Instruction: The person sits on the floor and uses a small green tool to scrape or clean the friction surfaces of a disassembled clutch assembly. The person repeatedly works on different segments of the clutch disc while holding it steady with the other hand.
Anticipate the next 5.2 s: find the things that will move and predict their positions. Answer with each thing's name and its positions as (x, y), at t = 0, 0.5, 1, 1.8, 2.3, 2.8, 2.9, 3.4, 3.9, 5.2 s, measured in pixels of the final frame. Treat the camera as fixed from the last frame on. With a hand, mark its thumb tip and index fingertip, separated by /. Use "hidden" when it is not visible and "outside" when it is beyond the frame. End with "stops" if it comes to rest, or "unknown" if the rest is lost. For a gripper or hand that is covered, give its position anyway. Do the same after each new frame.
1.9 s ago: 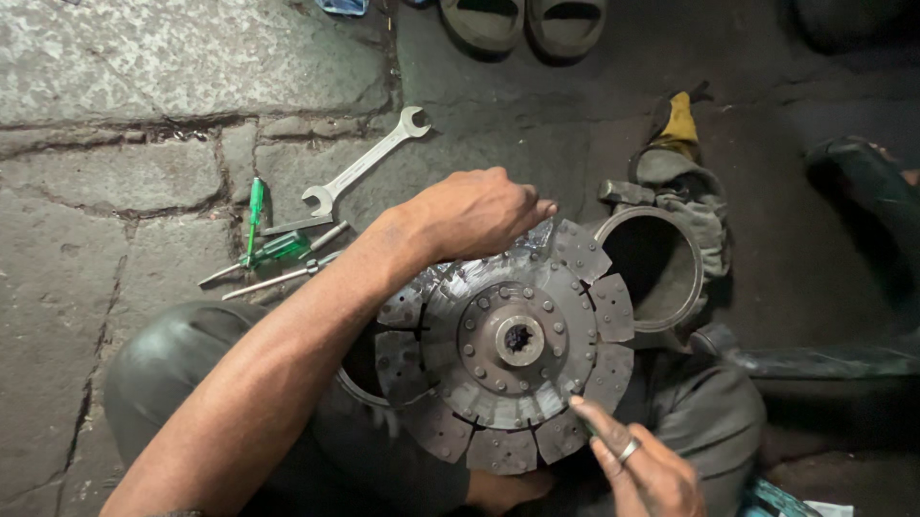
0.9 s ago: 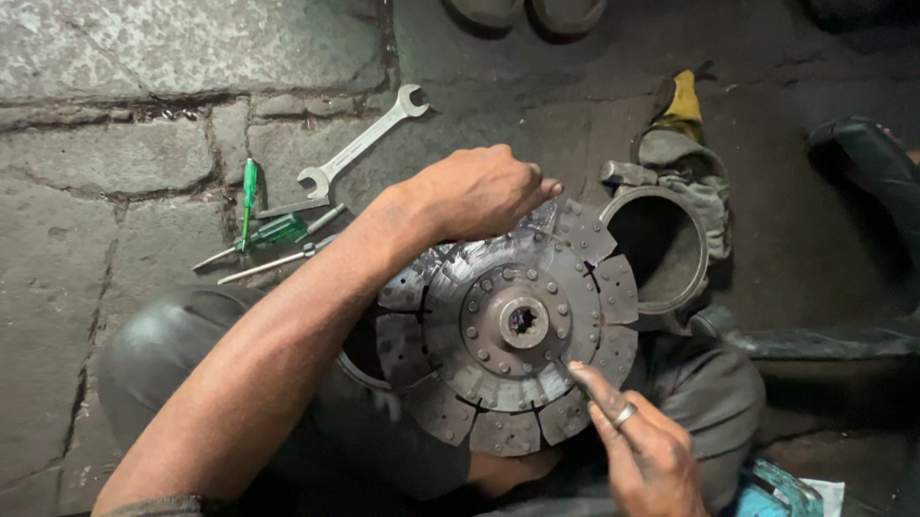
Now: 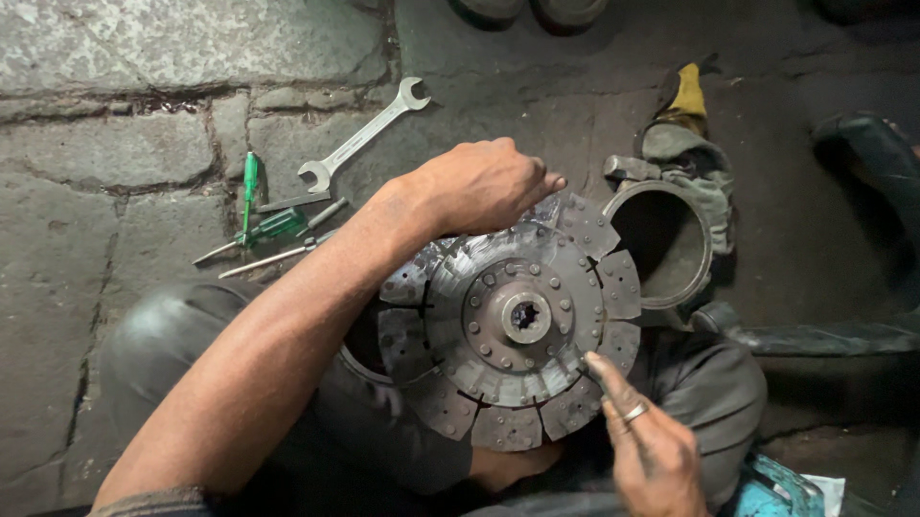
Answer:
small green scraper tool: (599, 383) (587, 401) (589, 402) (600, 403) (600, 409) (613, 411) (609, 405) (607, 404) (610, 404) (601, 392)
right hand: (611, 414)/(595, 361) (617, 430)/(594, 369) (622, 437)/(594, 377) (624, 439)/(601, 383) (606, 430)/(595, 386) (608, 448)/(577, 380) (613, 450)/(575, 376) (620, 454)/(570, 368) (617, 447)/(567, 356) (603, 421)/(592, 371)

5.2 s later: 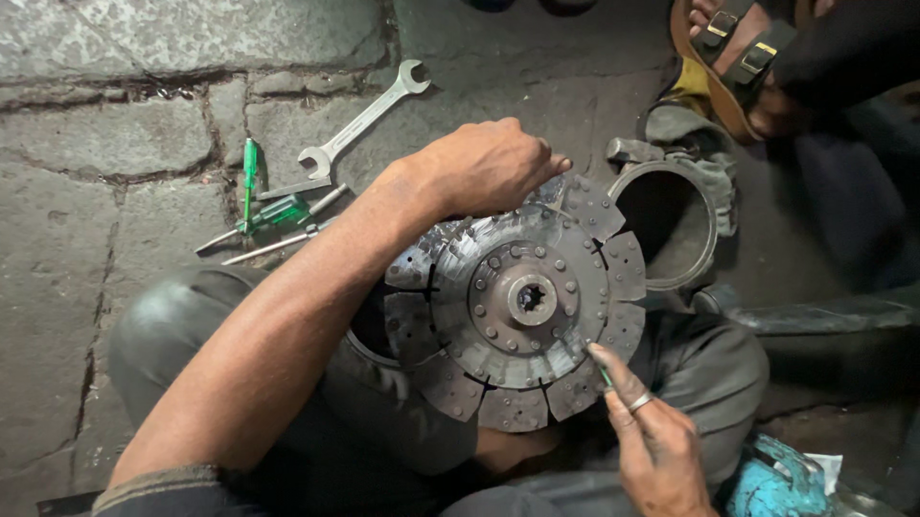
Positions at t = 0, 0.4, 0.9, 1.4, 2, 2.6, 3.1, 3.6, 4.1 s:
small green scraper tool: (607, 378) (608, 379) (607, 379) (598, 383) (605, 378) (609, 382) (630, 352) (627, 320) (628, 327)
right hand: (609, 406)/(598, 357) (609, 403)/(596, 354) (614, 400)/(599, 354) (626, 407)/(598, 347) (628, 411)/(594, 349) (631, 424)/(581, 349) (661, 382)/(580, 330) (670, 342)/(577, 314) (666, 326)/(567, 323)

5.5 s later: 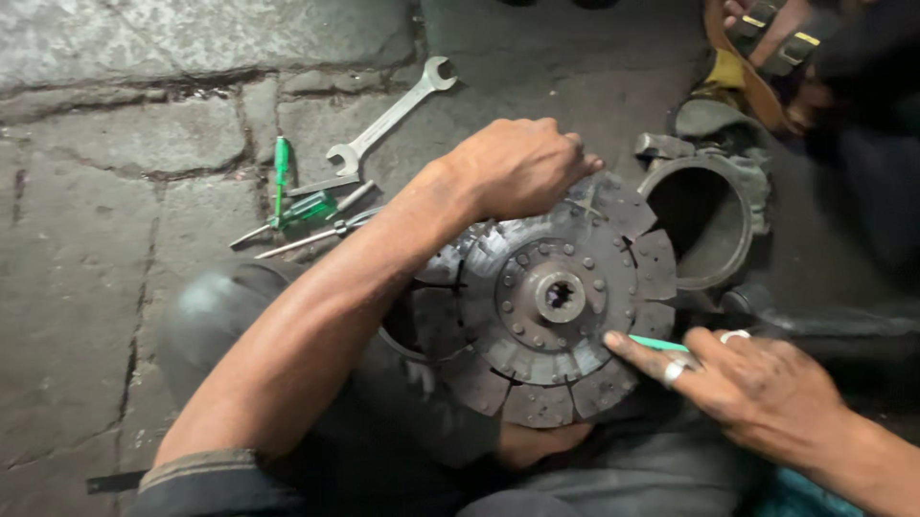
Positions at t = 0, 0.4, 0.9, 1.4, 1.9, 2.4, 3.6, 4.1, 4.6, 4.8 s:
small green scraper tool: (660, 343) (658, 349) (666, 364) (664, 368) (654, 427) (649, 462) (564, 382) (551, 380) (548, 387) (571, 378)
right hand: (703, 368)/(604, 327) (698, 381)/(610, 334) (693, 391)/(615, 338) (684, 395)/(613, 339) (707, 425)/(662, 377) (634, 459)/(639, 432) (566, 415)/(570, 375) (566, 410)/(569, 373) (558, 424)/(558, 384) (587, 411)/(562, 363)

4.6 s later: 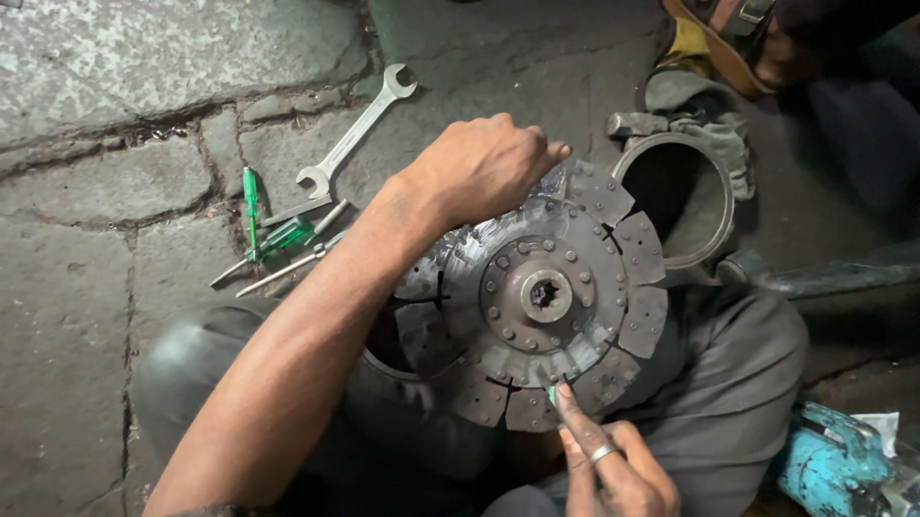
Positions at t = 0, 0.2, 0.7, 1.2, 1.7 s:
small green scraper tool: (556, 401) (578, 389) (637, 357) (629, 375) (639, 371)
right hand: (571, 439)/(566, 397) (599, 422)/(566, 377) (683, 390)/(585, 352) (677, 401)/(589, 368) (679, 397)/(620, 358)

